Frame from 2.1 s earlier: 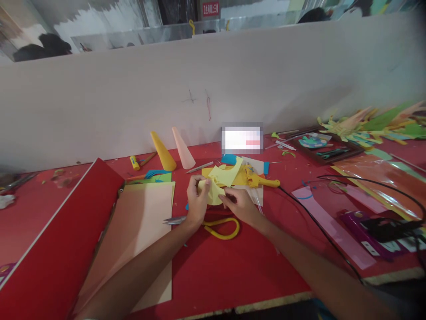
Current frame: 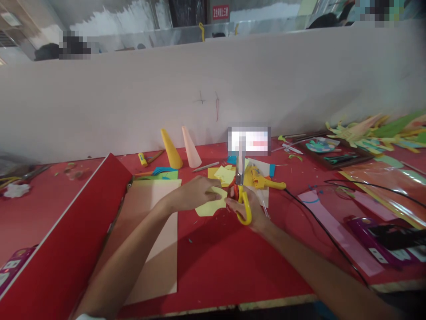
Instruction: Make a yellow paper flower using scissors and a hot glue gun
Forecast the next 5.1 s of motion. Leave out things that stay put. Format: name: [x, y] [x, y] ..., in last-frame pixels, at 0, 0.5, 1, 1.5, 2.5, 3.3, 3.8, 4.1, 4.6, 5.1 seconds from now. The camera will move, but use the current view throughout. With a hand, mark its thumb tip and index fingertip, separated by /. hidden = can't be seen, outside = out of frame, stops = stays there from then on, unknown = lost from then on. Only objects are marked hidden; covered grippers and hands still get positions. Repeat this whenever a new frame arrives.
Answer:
pale yellow folded paper flower: [213, 203] [220, 171] [186, 140] [198, 155] [198, 157] [199, 162] [202, 161] [212, 162] [229, 178] [230, 181]
scissors with yellow and red handles: [241, 189] [261, 177] [229, 195] [229, 198] [229, 200] [229, 202] [218, 212] [210, 210] stops
left hand: [222, 193]/[223, 195] [218, 170]/[215, 173] [178, 141]/[173, 142] [191, 155]/[189, 158] [191, 156]/[189, 158] [191, 160]/[189, 161] [193, 158]/[190, 160] [207, 160]/[200, 160] [233, 184]/[228, 174] [228, 182]/[223, 184]
right hand: [222, 200]/[233, 197] [241, 181]/[249, 187] [223, 203]/[229, 204] [222, 208]/[231, 207] [220, 213]/[234, 209] [222, 215]/[234, 209] [221, 217]/[226, 208] [219, 215]/[216, 204] [237, 181]/[241, 188] [237, 182]/[240, 189]

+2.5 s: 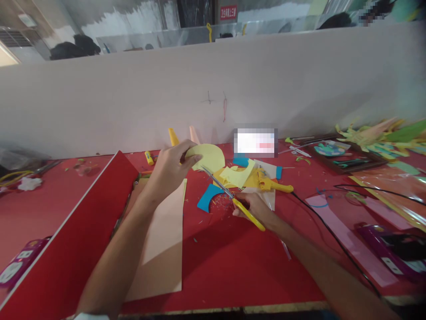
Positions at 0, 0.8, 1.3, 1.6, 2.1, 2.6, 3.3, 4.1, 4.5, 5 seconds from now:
pale yellow folded paper flower: [206, 156] [207, 161] [211, 161] [220, 162] [235, 179] [237, 181] [234, 180] [234, 188] stops
scissors with yellow and red handles: [236, 201] [235, 203] [223, 212] [215, 210] stops
left hand: [200, 155]/[197, 158] [200, 160]/[198, 160] [202, 157]/[198, 159] [216, 160]/[208, 160] [240, 185]/[235, 175] [235, 182]/[229, 184] [231, 180]/[220, 185] [230, 182]/[231, 175] [231, 180]/[230, 179] [233, 182]/[228, 183]
right hand: [226, 213]/[240, 210] [228, 215]/[239, 211] [226, 218]/[231, 208] [225, 216]/[222, 204] [245, 182]/[247, 190] [244, 182]/[246, 190] [247, 182]/[243, 181] [247, 185]/[241, 185] [238, 190]/[234, 187] [229, 201]/[227, 184]

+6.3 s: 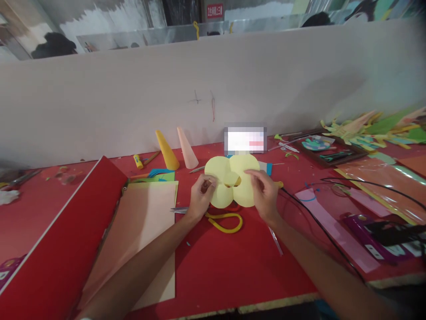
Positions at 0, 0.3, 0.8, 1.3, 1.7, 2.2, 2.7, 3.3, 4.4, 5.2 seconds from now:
pale yellow folded paper flower: [232, 181] [233, 179] [232, 178] [232, 179] [228, 179] [232, 180] [230, 184] [225, 189] [227, 202] [218, 173]
left hand: [218, 182]/[215, 184] [222, 186]/[219, 171] [219, 187]/[215, 167] [220, 188]/[214, 167] [216, 184]/[208, 161] [218, 185]/[218, 174] [222, 187]/[222, 186] [219, 181]/[219, 181] [226, 189]/[225, 194] [218, 172]/[216, 173]
right hand: [253, 175]/[244, 173] [251, 181]/[244, 169] [252, 183]/[247, 165] [252, 184]/[247, 164] [243, 183]/[236, 169] [237, 181]/[240, 167] [236, 181]/[235, 177] [232, 185]/[231, 187] [229, 190]/[230, 196] [218, 214]/[223, 203]

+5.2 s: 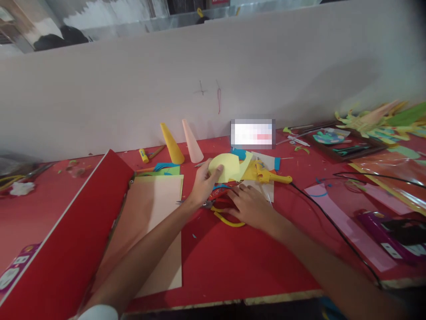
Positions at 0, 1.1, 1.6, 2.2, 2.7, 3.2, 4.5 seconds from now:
pale yellow folded paper flower: [224, 167] [197, 142] [204, 147] [206, 149] [205, 148] [205, 149] [208, 150]
scissors with yellow and red handles: [212, 206] [239, 180] [237, 187] stops
left hand: [225, 166]/[222, 166] [214, 152]/[209, 164] [217, 159]/[206, 173] [217, 163]/[202, 173] [219, 162]/[205, 174] [220, 161]/[207, 173] [214, 156]/[203, 166]
right hand: [223, 208]/[228, 197] [234, 188]/[238, 198] [234, 196]/[232, 201] [231, 196]/[237, 201] [234, 197]/[239, 204] [235, 197]/[241, 205] [244, 195]/[239, 207]

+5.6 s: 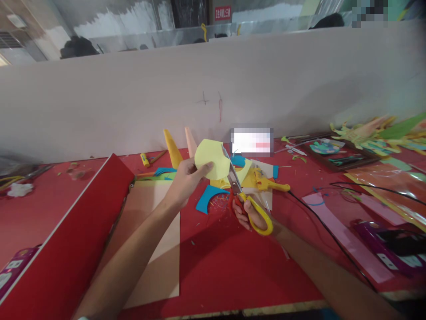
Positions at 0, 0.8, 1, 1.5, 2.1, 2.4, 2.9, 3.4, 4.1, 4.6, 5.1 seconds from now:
pale yellow folded paper flower: [212, 159] [213, 162] [212, 163] [216, 164] [224, 180] [228, 189] [230, 181] [227, 182] [228, 180] [204, 158] [207, 159]
scissors with yellow and red handles: [240, 192] [239, 191] [239, 193] [239, 192] [254, 183] [253, 185] [260, 182] [259, 183] [260, 181] [234, 195] [233, 197]
left hand: [218, 163]/[207, 172] [216, 161]/[203, 173] [215, 161]/[202, 173] [218, 163]/[205, 176] [224, 178]/[214, 186] [229, 188]/[212, 193] [239, 189]/[236, 186] [239, 195]/[232, 170] [235, 191]/[232, 188] [219, 165]/[209, 168] [223, 169]/[214, 164]
right hand: [244, 201]/[240, 212] [243, 201]/[240, 213] [242, 202]/[242, 213] [242, 201]/[241, 214] [239, 193]/[243, 207] [232, 196]/[239, 202] [239, 189]/[244, 199] [240, 192]/[243, 199] [244, 188]/[247, 201] [236, 202]/[222, 217] [232, 206]/[225, 210]

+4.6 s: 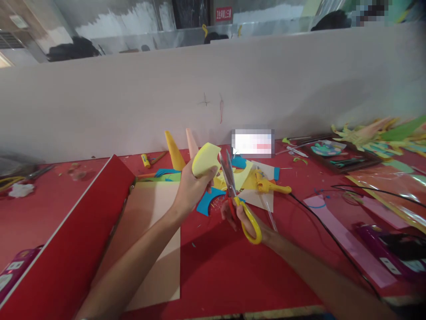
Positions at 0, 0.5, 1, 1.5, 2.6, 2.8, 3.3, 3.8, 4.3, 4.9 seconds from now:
pale yellow folded paper flower: [206, 160] [208, 161] [209, 158] [209, 159] [202, 154] [211, 160] [216, 164] [217, 166] [217, 167] [221, 168]
left hand: [220, 167]/[211, 170] [224, 172]/[216, 166] [222, 171]/[218, 174] [222, 170]/[217, 177] [217, 167]/[207, 179] [224, 173]/[219, 177] [228, 178]/[221, 182] [220, 167]/[213, 176] [219, 166]/[212, 172] [223, 171]/[213, 178]
right hand: [238, 204]/[223, 220] [233, 209]/[226, 212] [233, 209]/[229, 216] [232, 209]/[228, 214] [234, 207]/[233, 213] [236, 207]/[231, 212] [236, 208]/[230, 212] [239, 209]/[231, 215] [249, 205]/[235, 220] [249, 203]/[236, 217]

